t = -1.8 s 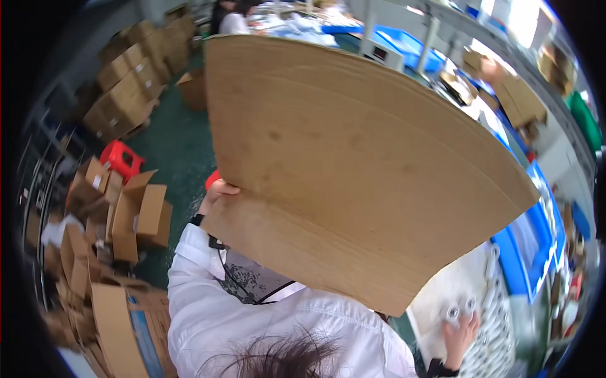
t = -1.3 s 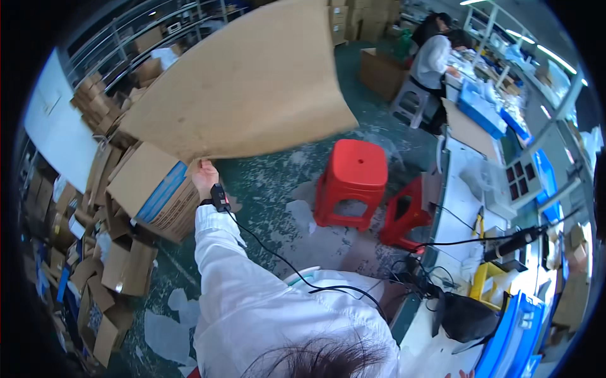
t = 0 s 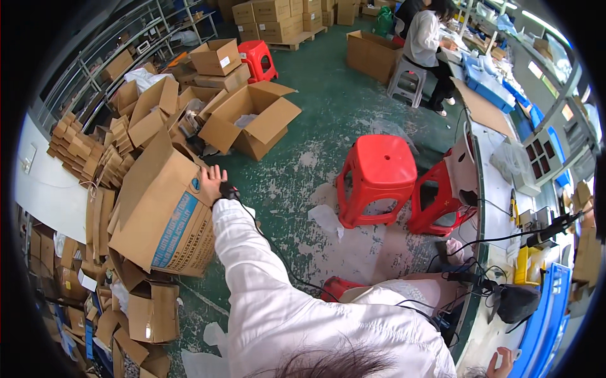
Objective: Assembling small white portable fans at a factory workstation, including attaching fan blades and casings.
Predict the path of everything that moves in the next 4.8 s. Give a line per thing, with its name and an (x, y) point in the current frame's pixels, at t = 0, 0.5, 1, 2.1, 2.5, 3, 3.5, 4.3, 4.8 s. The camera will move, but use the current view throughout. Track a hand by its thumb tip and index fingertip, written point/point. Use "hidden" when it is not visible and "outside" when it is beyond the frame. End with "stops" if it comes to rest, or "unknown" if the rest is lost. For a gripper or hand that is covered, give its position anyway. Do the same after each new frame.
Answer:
small white handheld fan: outside outside outside (521, 344) (511, 346) (504, 345) stops
small white handheld fan: outside outside outside (509, 376) outside stops
left hand: (200, 167)/(209, 164) (426, 144)/(436, 128) (487, 368)/(489, 371) (525, 348)/(520, 354) (519, 347)/(514, 353) (509, 348)/(508, 351) stops
right hand: (499, 354)/(502, 349) outside/(496, 377) outside (502, 375)/(510, 374) (494, 376)/(500, 375) (496, 376)/(499, 374) outside/(497, 377) stops

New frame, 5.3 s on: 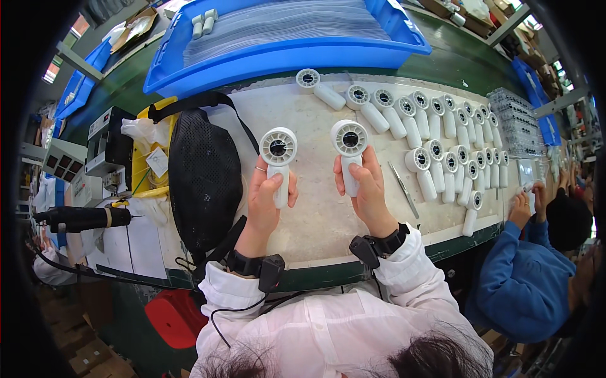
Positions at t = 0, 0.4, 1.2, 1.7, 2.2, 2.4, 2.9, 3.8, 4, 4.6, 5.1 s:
small white handheld fan: (278, 165) (275, 161) (273, 164) (283, 153) (288, 167) (283, 168) (278, 166) (279, 164) (291, 154) (272, 162) (278, 169)
small white handheld fan: (351, 156) (344, 153) (338, 150) (347, 146) (359, 148) (365, 146) (353, 155) (346, 150) (359, 142) (346, 145) (336, 139)
left hand: (279, 175)/(285, 150) (275, 166)/(280, 154) (270, 168)/(272, 158) (291, 168)/(277, 145) (286, 171)/(273, 152) (283, 170)/(265, 153) (277, 171)/(257, 149) (277, 173)/(259, 146) (284, 174)/(268, 148) (279, 168)/(273, 156) (277, 174)/(266, 156)
right hand: (354, 165)/(345, 143) (343, 164)/(347, 139) (333, 169)/(345, 140) (344, 162)/(358, 132) (358, 157)/(367, 130) (360, 155)/(374, 128) (358, 159)/(377, 128) (348, 162)/(363, 137) (348, 163)/(364, 141) (341, 161)/(356, 133) (338, 160)/(348, 133)

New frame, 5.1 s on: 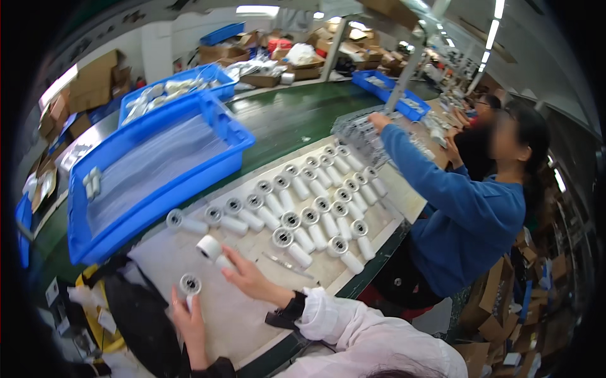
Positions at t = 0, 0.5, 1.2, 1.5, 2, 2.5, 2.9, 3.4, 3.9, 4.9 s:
small white handheld fan: (192, 294) (188, 303) (181, 287) stops
small white handheld fan: (216, 254) (207, 288) (203, 320) (204, 320) (206, 320) (205, 322) (204, 321) (203, 320) (201, 321) (197, 323)
left hand: (193, 298)/(179, 287) (194, 296)/(176, 278) (176, 305)/(185, 295) (180, 304)/(187, 295) unknown
right hand: (224, 269)/(222, 245) (221, 298)/(205, 271) (220, 326)/(198, 294) (216, 322)/(195, 292) (216, 321)/(195, 293) (219, 321)/(196, 293) (215, 322)/(195, 292) (218, 322)/(197, 294) (223, 318)/(216, 317) (241, 351)/(236, 352)

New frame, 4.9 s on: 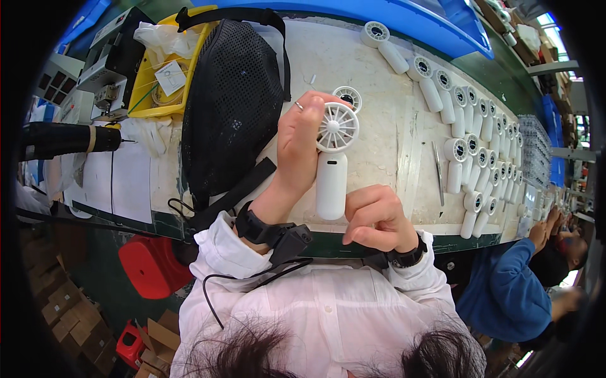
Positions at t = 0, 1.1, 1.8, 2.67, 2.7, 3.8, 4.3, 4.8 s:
small white handheld fan: (346, 99) (346, 99) (333, 115) (349, 120) (349, 122) (333, 118) (330, 111) (335, 110)
small white handheld fan: (333, 157) (336, 154) (415, 135) (424, 152) (422, 153) (393, 151) (385, 145) (382, 149)
left hand: (316, 97)/(346, 109) (321, 103)/(341, 108) (337, 124)/(319, 96) (323, 107)/(360, 124) (325, 111)/(364, 131) (310, 110)/(353, 135) (312, 104)/(348, 123) (342, 126)/(349, 119)
right hand: (355, 231)/(339, 225) (352, 181)/(361, 144) (430, 142)/(397, 130) (436, 167)/(398, 150) (434, 169)/(396, 151) (378, 158)/(405, 144) (377, 157)/(403, 139) (377, 162)/(406, 143)

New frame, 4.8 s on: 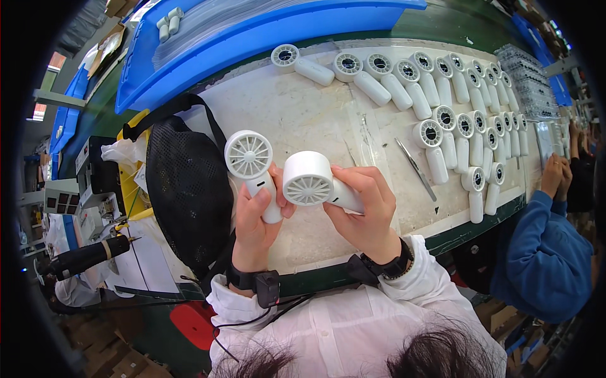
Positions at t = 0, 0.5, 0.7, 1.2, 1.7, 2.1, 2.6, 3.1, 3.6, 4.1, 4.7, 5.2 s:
small white handheld fan: (256, 174) (261, 171) (262, 169) (267, 172) (269, 171) (270, 171) (279, 175) (280, 178) (283, 173) (277, 167) (286, 168) (290, 164)
small white handheld fan: (322, 184) (330, 176) (344, 163) (366, 155) (363, 156) (357, 161) (358, 168) (352, 175) (352, 168) (355, 161) stops
left hand: (260, 190)/(276, 171) (240, 178)/(284, 162) (239, 176)/(284, 157) (278, 191)/(271, 160) (280, 208)/(271, 160) (272, 200)/(285, 162) (279, 191)/(288, 161) (280, 191)/(291, 166) (281, 182)/(295, 167) (273, 169)/(292, 166) (279, 167)/(302, 167) (284, 164)/(305, 164)
right hand: (329, 195)/(340, 170) (328, 190)/(339, 166) (334, 183)/(344, 165) (383, 155)/(343, 135) (379, 156)/(340, 131) (371, 171)/(336, 134) (359, 179)/(335, 144) (348, 187)/(333, 171) (349, 177)/(333, 144) (354, 165)/(337, 140) (355, 160)/(337, 142) (356, 159)/(337, 140)

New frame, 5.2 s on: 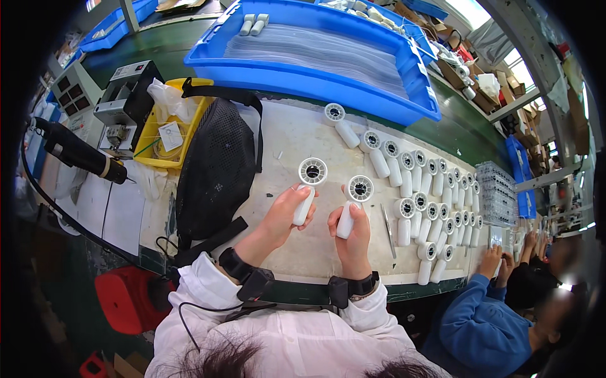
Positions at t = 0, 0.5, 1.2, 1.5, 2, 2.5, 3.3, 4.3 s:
small white handheld fan: (308, 189) (315, 184) (306, 204) (306, 199) (318, 171) (330, 157) (337, 161) (303, 185)
small white handheld fan: (353, 205) (352, 202) (347, 218) (352, 218) (357, 217) (359, 218) (354, 234) (342, 182)
left hand: (305, 187)/(316, 195) (316, 201)/(316, 184) (315, 192)/(319, 189) (315, 188)/(320, 185) (325, 165)/(329, 172) (344, 168)/(349, 167) (349, 179)/(347, 170) (304, 166)/(318, 170)
right hand: (356, 204)/(344, 188) (355, 206)/(346, 186) (353, 208)/(337, 202) (359, 208)/(342, 205) (364, 203)/(351, 208) (348, 216)/(355, 219) (345, 230)/(350, 233) (328, 186)/(328, 181)

